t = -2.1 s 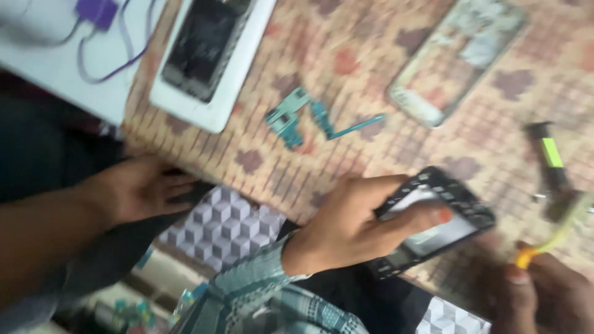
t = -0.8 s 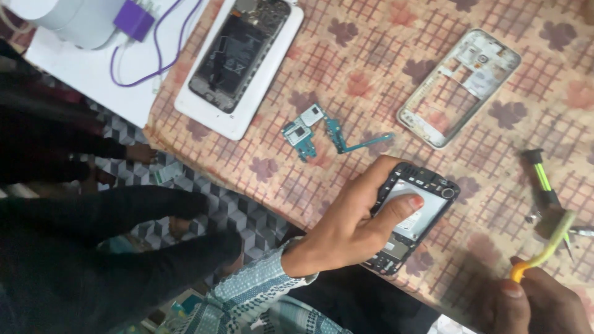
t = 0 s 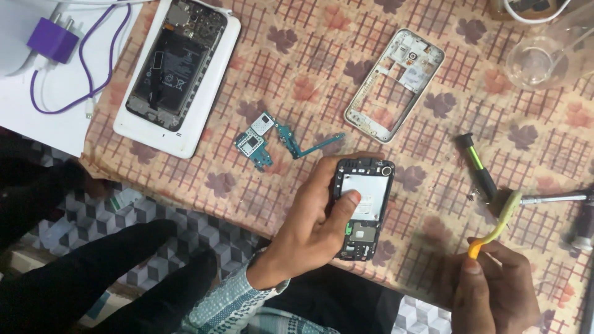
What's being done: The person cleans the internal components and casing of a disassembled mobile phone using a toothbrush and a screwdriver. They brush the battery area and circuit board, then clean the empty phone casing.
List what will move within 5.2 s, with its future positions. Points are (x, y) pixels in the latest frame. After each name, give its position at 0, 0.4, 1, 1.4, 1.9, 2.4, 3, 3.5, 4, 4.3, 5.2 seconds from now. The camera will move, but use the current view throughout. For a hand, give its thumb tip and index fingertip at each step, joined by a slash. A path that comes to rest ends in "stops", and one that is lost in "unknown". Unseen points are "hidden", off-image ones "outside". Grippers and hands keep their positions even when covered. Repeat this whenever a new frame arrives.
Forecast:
black phone chassis: (363, 209) (363, 211) (402, 229) (403, 226) (391, 217) (368, 212) (324, 212) (312, 223) (310, 218) (309, 218) (315, 219)
yellow-orange toothbrush: (476, 247) (448, 251) (494, 241) (495, 243) outside (405, 284) (451, 170) (473, 155) stops
green and black screwdriver: (481, 174) (481, 174) (481, 174) (481, 174) (481, 174) (481, 174) (481, 174) (508, 155) (376, 324) (341, 323) (384, 317)
left hand: (360, 196)/(367, 165) (359, 198)/(364, 173) (387, 224)/(383, 174) (389, 210)/(377, 199) (372, 211)/(377, 158) (332, 180)/(362, 139) (287, 155)/(340, 124) (287, 168)/(351, 155) (284, 158)/(341, 153) (282, 158)/(342, 158) (301, 163)/(365, 162)
right hand: (476, 267)/(480, 248) (444, 263)/(444, 252) (429, 239)/(440, 228) (423, 236)/(435, 237) (411, 257)/(435, 257) (358, 278)/(392, 245) (489, 217)/(493, 187) (507, 166)/(523, 152) (362, 303)/(375, 306) (328, 308)/(333, 297) (377, 293)/(369, 278)

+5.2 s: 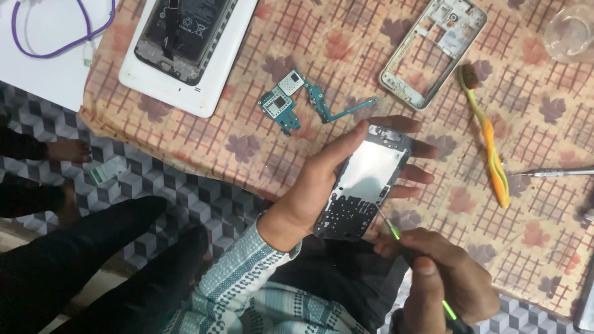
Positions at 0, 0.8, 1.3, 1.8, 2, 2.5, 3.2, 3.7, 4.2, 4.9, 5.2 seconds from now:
black phone chassis: (363, 183) (364, 179) (365, 182) (387, 195) (396, 209) (398, 210) (391, 228) (381, 234) (385, 246) (397, 218) (401, 206)
green and black screwdriver: (425, 280) (336, 253) (363, 281) (462, 244) (491, 241) (493, 225) (489, 255) (513, 277) (490, 264) (491, 247) (491, 236)
left hand: (359, 122)/(417, 126) (347, 125)/(388, 134) (350, 118)/(397, 123) (394, 140)/(445, 153) (422, 168)/(454, 184) (422, 157)/(453, 182) (411, 178)/(447, 182) (399, 207)/(411, 174) (405, 248)/(424, 198) (417, 216)/(427, 199) (417, 208)/(428, 191)
right hand: (422, 257)/(408, 244) (303, 249)/(330, 222) (343, 258)/(349, 238) (457, 224)/(451, 218) (496, 209)/(459, 212) (504, 195)/(459, 205) (524, 229)/(482, 225) (484, 260)/(486, 236) (472, 269)/(540, 239) (447, 227)/(483, 230) (446, 217)/(477, 221)

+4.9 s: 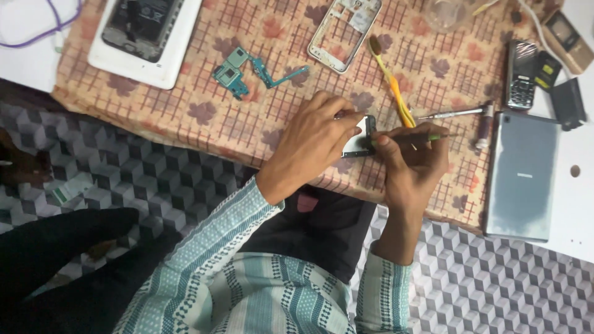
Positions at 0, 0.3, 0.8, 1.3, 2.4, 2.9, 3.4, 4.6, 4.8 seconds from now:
black phone chassis: (340, 137) (341, 125) (355, 121) (363, 130) (353, 134) (364, 131) (363, 130) (363, 129) (367, 127)
green and black screwdriver: (416, 138) (417, 147) (439, 130) (494, 109) stops
silver screwdriver: (452, 114) (452, 114) (452, 114) (452, 114) (432, 164) (426, 163) (426, 159) (459, 166) (462, 181)
left hand: (356, 131)/(361, 114) (354, 123)/(360, 106) (369, 111)/(370, 87) (390, 144)/(382, 107) (378, 122)/(379, 100) (390, 130)/(394, 103) (384, 121)/(390, 103) stops
right hand: (382, 135)/(409, 129) (379, 126)/(403, 122) (417, 115)/(462, 90) (502, 102)/(530, 90) (448, 152)/(439, 135) (445, 144)/(433, 139) (417, 134)/(420, 131) (488, 174)/(466, 122) (489, 161)/(467, 144)

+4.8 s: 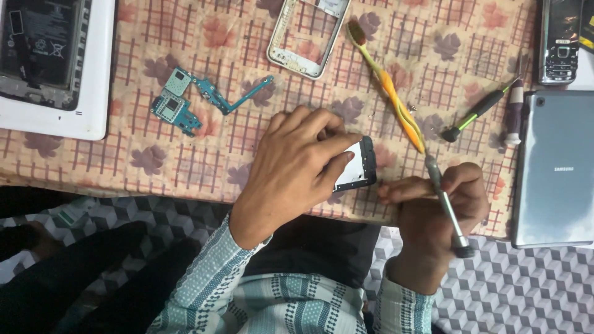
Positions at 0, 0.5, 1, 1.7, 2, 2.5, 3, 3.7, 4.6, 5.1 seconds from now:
black phone chassis: (328, 168) (333, 161) (330, 154) (325, 147) (326, 152) (328, 149) (354, 166) (312, 182) (245, 273) hidden
silver screwdriver: (445, 201) (437, 205) (387, 205) (403, 193) (392, 199) (386, 202) (401, 221) (428, 254) hidden hidden
left hand: (347, 159)/(353, 138) (342, 179)/(339, 134) (332, 186)/(340, 118) (331, 176)/(334, 111) (330, 180)/(335, 115) (328, 179)/(337, 113) (356, 188)/(366, 133) (306, 164)/(323, 138) (201, 298)/(314, 221) (216, 248)/(208, 245)
right hand: (463, 211)/(444, 180) (427, 177)/(418, 151) (358, 171)/(370, 177) (371, 159)/(378, 169) (366, 166)/(376, 175) (356, 169)/(366, 178) outside/(586, 271) (421, 212)/(397, 202) (420, 312)/(392, 282) (368, 255)/(368, 257)

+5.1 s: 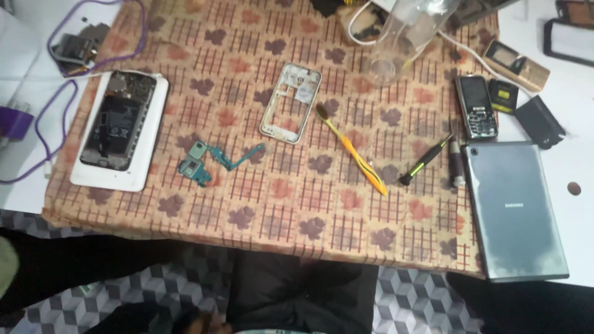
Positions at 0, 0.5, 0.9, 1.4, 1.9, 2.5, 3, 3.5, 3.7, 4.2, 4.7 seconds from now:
black phone chassis: hidden hidden hidden (266, 317) (320, 286) (278, 179) (284, 183) (282, 188) (286, 190) (286, 190) (281, 187)
yellow-orange toothbrush: (351, 149) (351, 149) (351, 149) (351, 149) (351, 149) (351, 149) (351, 149) (346, 141) (355, 143) (362, 184) (292, 218)
green and black screwdriver: (425, 159) (425, 159) (425, 159) (425, 159) (425, 159) (419, 149) (422, 154) stops
silver screwdriver: hidden hidden outside (428, 332) (444, 212) (382, 131) stops
left hand: (227, 305)/(221, 303) (230, 331)/(222, 323) (225, 325)/(219, 310) (264, 328)/(271, 304) (332, 306)/(328, 266) (245, 145)/(308, 146) (253, 151)/(311, 149) (251, 157)/(310, 156) (257, 159)/(314, 158) (254, 158)/(296, 141) (250, 159)/(285, 135)

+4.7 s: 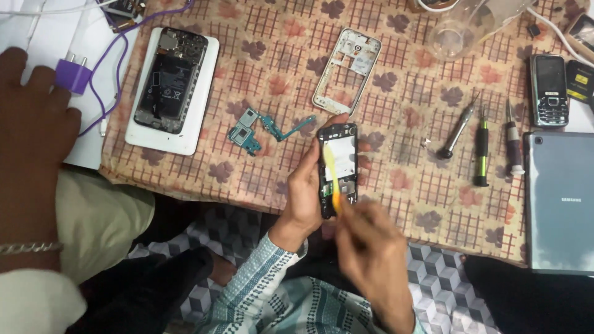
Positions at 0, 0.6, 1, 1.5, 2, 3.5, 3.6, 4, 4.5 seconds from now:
yellow-orange toothbrush: (337, 202) (342, 193) (336, 202) (340, 242) (345, 199) (332, 204) (351, 195) (353, 203) (368, 208)
left hand: (310, 140)/(345, 118) (319, 142)/(355, 126) (315, 141)/(353, 125) (287, 140)/(349, 122) (309, 142)/(364, 125) (316, 149)/(364, 136) (317, 149)/(363, 138) (321, 146)/(366, 132) (324, 148)/(365, 134)
right hand: (341, 220)/(339, 194) (341, 217)/(343, 196) (338, 229)/(337, 208) (337, 244)/(333, 223) (353, 206)/(352, 186) (352, 204)/(355, 187) (357, 200)/(360, 183) (366, 209)/(369, 196) (369, 211)/(374, 195)

